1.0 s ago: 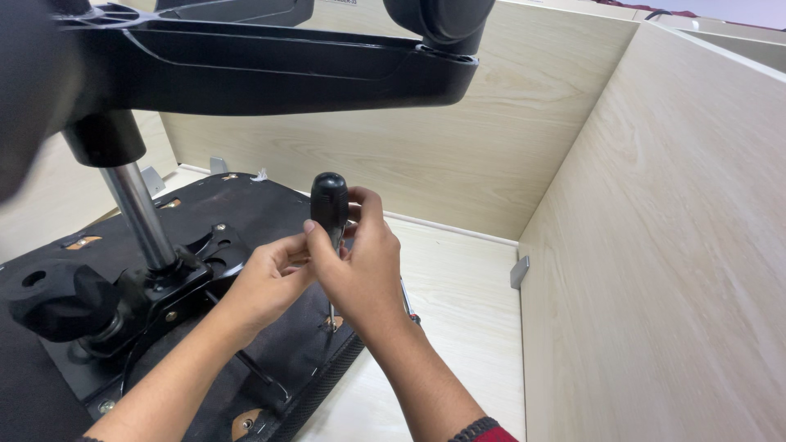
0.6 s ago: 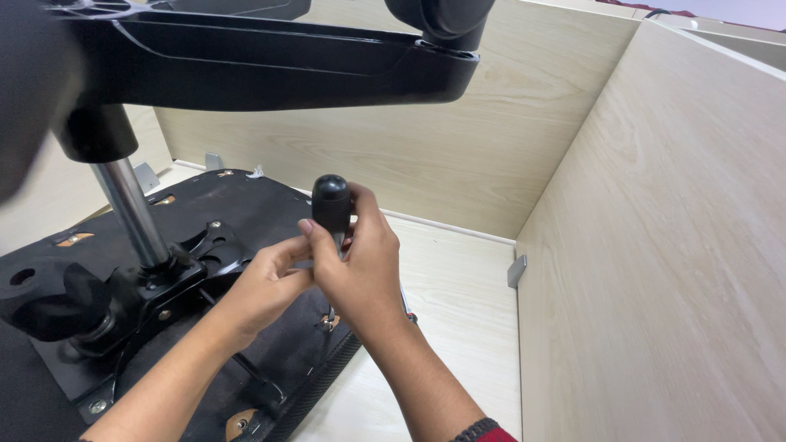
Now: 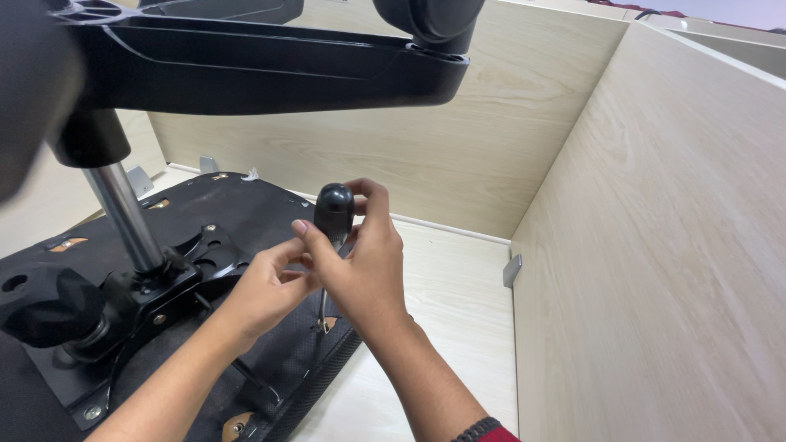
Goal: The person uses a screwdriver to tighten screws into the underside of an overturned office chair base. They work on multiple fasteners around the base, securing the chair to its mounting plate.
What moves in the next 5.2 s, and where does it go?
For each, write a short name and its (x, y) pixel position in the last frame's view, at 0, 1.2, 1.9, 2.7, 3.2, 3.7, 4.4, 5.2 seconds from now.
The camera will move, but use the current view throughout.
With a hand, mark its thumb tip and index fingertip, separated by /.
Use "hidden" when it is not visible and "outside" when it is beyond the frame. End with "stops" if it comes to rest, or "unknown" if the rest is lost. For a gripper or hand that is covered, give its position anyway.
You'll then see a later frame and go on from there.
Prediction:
black-handled screwdriver: (330, 239) (326, 230) (332, 231) (367, 228) (372, 227) (380, 226) (382, 232) (419, 210)
long metal screw: (321, 324) (327, 321) (320, 325) (321, 326) (325, 318) (289, 293) hidden hidden
left hand: (327, 269)/(335, 255) (318, 266)/(326, 248) (327, 263)/(333, 249) (315, 321)/(336, 301) (327, 326)/(333, 325) (296, 303)/(284, 294) (287, 307)/(276, 300) (347, 299)/(345, 283)
right hand: (303, 225)/(346, 196) (290, 226)/(332, 191) (320, 225)/(351, 197) (367, 212)/(388, 179) (374, 207)/(392, 182) (383, 203)/(402, 180) (385, 209)/(406, 187) (423, 192)/(448, 169)

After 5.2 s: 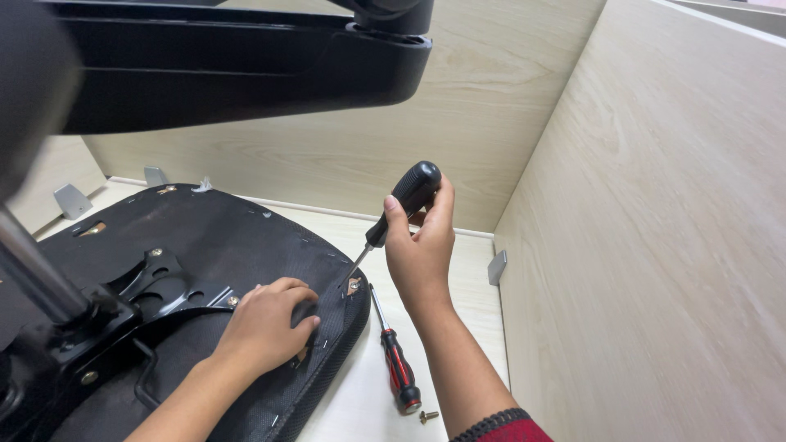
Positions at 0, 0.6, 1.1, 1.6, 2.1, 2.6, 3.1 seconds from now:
black-handled screwdriver: (388, 221) (392, 192) (386, 210) (390, 214) (392, 220) stops
left hand: (315, 321)/(312, 301) (339, 319)/(339, 278) (332, 320)/(350, 286) (330, 322)/(352, 286) (328, 325)/(350, 288) (329, 326)/(350, 281) (334, 328)/(352, 280)
right hand: (391, 200)/(417, 172) (392, 172)/(412, 140) (384, 191)/(405, 155) (387, 190)/(411, 161) (384, 199)/(416, 173) (378, 199)/(424, 187) (372, 197)/(415, 177)

